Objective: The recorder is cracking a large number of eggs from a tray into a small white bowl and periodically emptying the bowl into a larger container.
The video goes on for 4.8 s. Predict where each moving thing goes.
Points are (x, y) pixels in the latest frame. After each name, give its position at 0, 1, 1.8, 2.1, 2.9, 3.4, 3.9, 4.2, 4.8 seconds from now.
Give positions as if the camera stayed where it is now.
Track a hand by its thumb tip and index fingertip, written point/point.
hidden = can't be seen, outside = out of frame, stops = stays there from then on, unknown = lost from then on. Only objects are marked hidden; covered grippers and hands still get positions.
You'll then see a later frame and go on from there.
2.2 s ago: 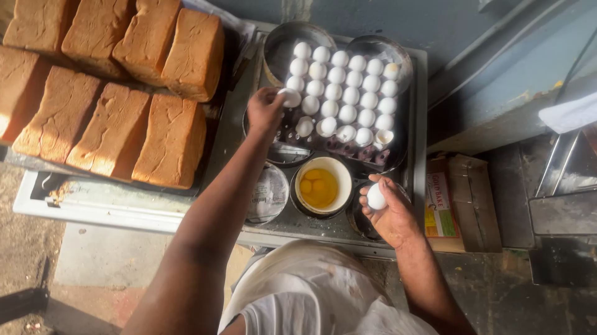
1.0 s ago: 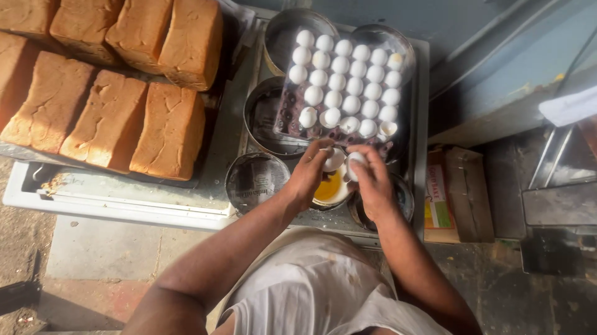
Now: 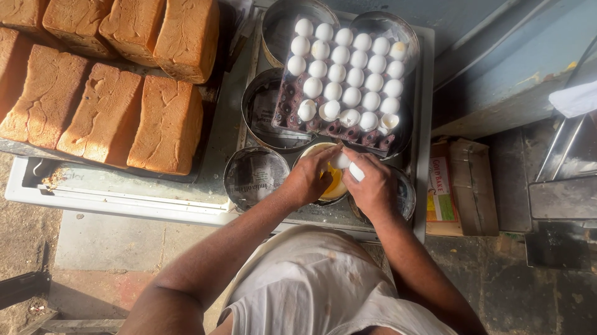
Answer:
white egg: (355, 172) (372, 184) (362, 168) (344, 155) (357, 169) (352, 173) (374, 178) (375, 181) (379, 170)
white egg: (340, 160) hidden (291, 96) stops
white egg: (312, 87) (312, 87) (332, 142) (330, 155) (341, 159) (339, 161) hidden hidden hidden
white egg: (333, 91) (333, 91) (333, 91) (333, 91) (333, 91) (333, 91) (333, 91) (335, 86) (338, 78)
left hand: (328, 176)/(340, 143) (310, 107)/(303, 67) (330, 143)/(332, 128) (326, 146)/(340, 140) (330, 167)/(340, 148) (342, 166)/(340, 145) (319, 87)/(313, 49) (343, 84)/(331, 71) (345, 88)/(334, 74)
right hand: (346, 171)/(348, 148) (356, 182)/(364, 159) (355, 175)/(358, 152) (341, 165)/(352, 139) (344, 171)/(349, 148) (340, 176)/(346, 146) (355, 179)/(368, 152) (357, 180)/(366, 157) (376, 164)/(375, 154)

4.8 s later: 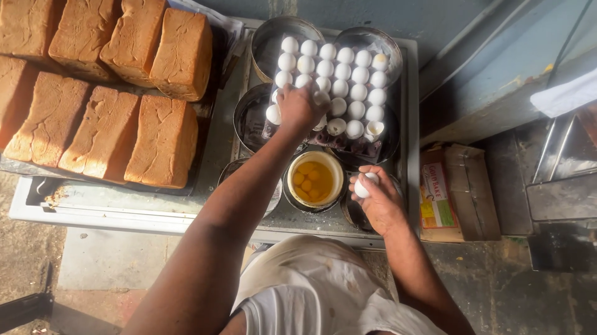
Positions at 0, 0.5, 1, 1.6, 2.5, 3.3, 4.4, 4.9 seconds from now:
white egg: (366, 185) (353, 171) (342, 180) (343, 178) (338, 189) (359, 197) (336, 163) (335, 168)
white egg: (320, 99) (318, 154) (324, 170) (323, 171) (323, 179) hidden (291, 110) (291, 110)
white egg: (338, 106) (338, 106) (338, 106) (338, 106) (338, 106) (328, 111) (313, 168) (311, 169)
left hand: (328, 107)/(317, 94) (312, 150)/(319, 143) (322, 172)/(321, 161) (326, 180)/(328, 163) (328, 188)/(327, 170) (335, 110)/(326, 103) (308, 155)/(316, 155) (307, 159)/(313, 156)
right hand: (361, 180)/(361, 169) (341, 176)/(350, 149) (332, 177)/(332, 159) (332, 180)/(328, 165) (328, 193)/(327, 169) (342, 197)/(348, 177) (329, 163)/(335, 139) (334, 165)/(335, 150)

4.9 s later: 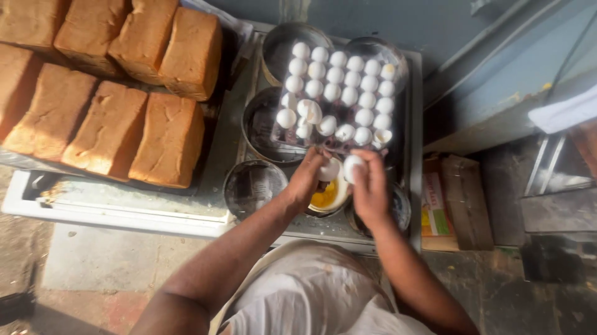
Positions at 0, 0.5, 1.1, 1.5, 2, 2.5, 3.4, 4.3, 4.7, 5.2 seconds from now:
white egg: (354, 168) (351, 177) (349, 179) (350, 178) (352, 177) (355, 184) (361, 178) (411, 191) (403, 191) (355, 165)
white egg: (327, 169) (337, 168) (336, 171) (334, 170) (334, 171) (333, 168) (340, 168) hidden hidden (333, 103)
white egg: (364, 117) (364, 117) (364, 117) (364, 117) (364, 117) (364, 117) (364, 117) (375, 109) (379, 106) (340, 162)
left hand: (324, 159)/(329, 157) (330, 178)/(333, 158) (331, 178)/(333, 160) (336, 175)/(338, 162) (335, 176)/(337, 164) (326, 183)/(340, 152) (333, 179)/(343, 144) (383, 117)/(367, 103) (387, 114)/(378, 91) (332, 150)/(349, 150)
right hand: (353, 166)/(354, 151) (339, 177)/(339, 160) (339, 180)/(340, 165) (339, 178)/(340, 157) (342, 180)/(340, 163) (346, 178)/(344, 165) (348, 180)/(351, 162) (399, 183)/(399, 173) (407, 183)/(404, 177) (345, 168)/(354, 145)

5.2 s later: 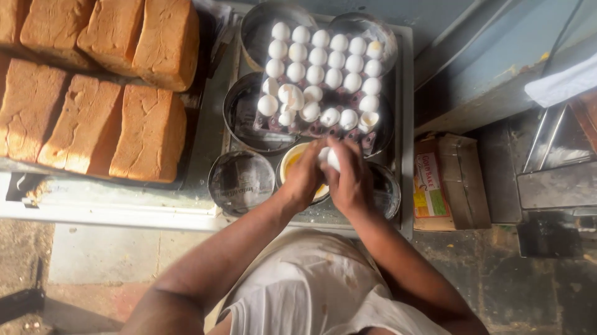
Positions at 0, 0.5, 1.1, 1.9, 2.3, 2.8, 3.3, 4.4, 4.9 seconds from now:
white egg: (335, 159) (343, 163) (344, 173) (401, 160) (414, 166) (384, 156) (343, 167) (345, 168) (344, 173)
white egg: (325, 155) (321, 156) (326, 165) hidden hidden (332, 99) stops
white egg: (368, 104) (368, 104) (368, 104) (372, 100) (374, 98) (340, 139) (322, 156) stops
left hand: (315, 144)/(333, 143) (325, 162)/(322, 148) (323, 178)/(325, 152) (386, 115)/(379, 93) (380, 107)/(367, 88) (329, 132)/(340, 128) (327, 158)/(324, 147) (317, 168)/(327, 150) (321, 174)/(332, 154)
right hand: (326, 163)/(333, 139) (334, 166)/(332, 150) (333, 175)/(336, 155) (386, 158)/(391, 146) (400, 162)/(402, 153) (377, 161)/(393, 130) (334, 167)/(331, 150) (332, 170)/(338, 151) (332, 173)/(337, 151)

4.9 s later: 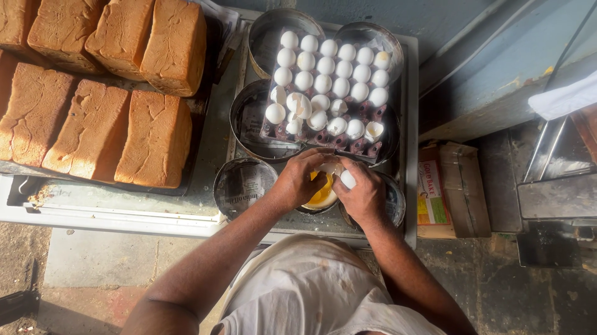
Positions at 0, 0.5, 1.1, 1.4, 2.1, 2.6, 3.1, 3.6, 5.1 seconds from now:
white egg: (348, 179) (329, 160) (308, 139) (300, 152) (310, 163) (324, 167) (325, 168) (334, 167) (386, 114)
white egg: (330, 167) (367, 110) (362, 110) stops
white egg: (379, 97) (379, 97) (371, 92) (385, 99) (336, 171) (340, 177) (339, 175) (348, 178) (392, 125)
left hand: (325, 180)/(336, 159) (348, 99)/(342, 84) (309, 139)/(308, 121) (306, 146)/(306, 139) (308, 150)/(311, 150) (321, 177)/(324, 157) (322, 176)/(326, 160) (322, 183)/(336, 155) (337, 158)/(341, 136)
right hand: (336, 178)/(341, 156) (362, 118)/(372, 96) (368, 90)/(384, 84) (397, 98)/(393, 86) (342, 164)/(339, 155) (327, 176)/(324, 162) (330, 176)/(327, 157) (338, 179)/(341, 154) (374, 129)/(383, 92)

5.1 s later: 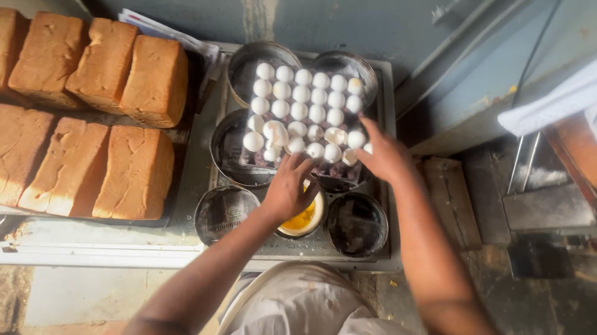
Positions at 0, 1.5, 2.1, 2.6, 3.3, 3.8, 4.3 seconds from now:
white egg: (368, 149) (322, 188) (328, 199) (327, 196) hidden hidden (291, 151)
white egg: (335, 117) (297, 187) (305, 191) (310, 192) (318, 185) (354, 124) hidden
left hand: (316, 184)/(318, 162) (287, 170)/(306, 175) (304, 194)/(303, 181) (311, 200)/(313, 182) (321, 194)/(318, 161) (346, 102)/(340, 97) (288, 147)/(291, 133)
right hand: (352, 153)/(358, 117) (328, 195)/(329, 166) (325, 190)/(323, 183) (317, 198)/(313, 182) (317, 198)/(321, 175) (359, 126)/(370, 111) (315, 106)/(325, 102)

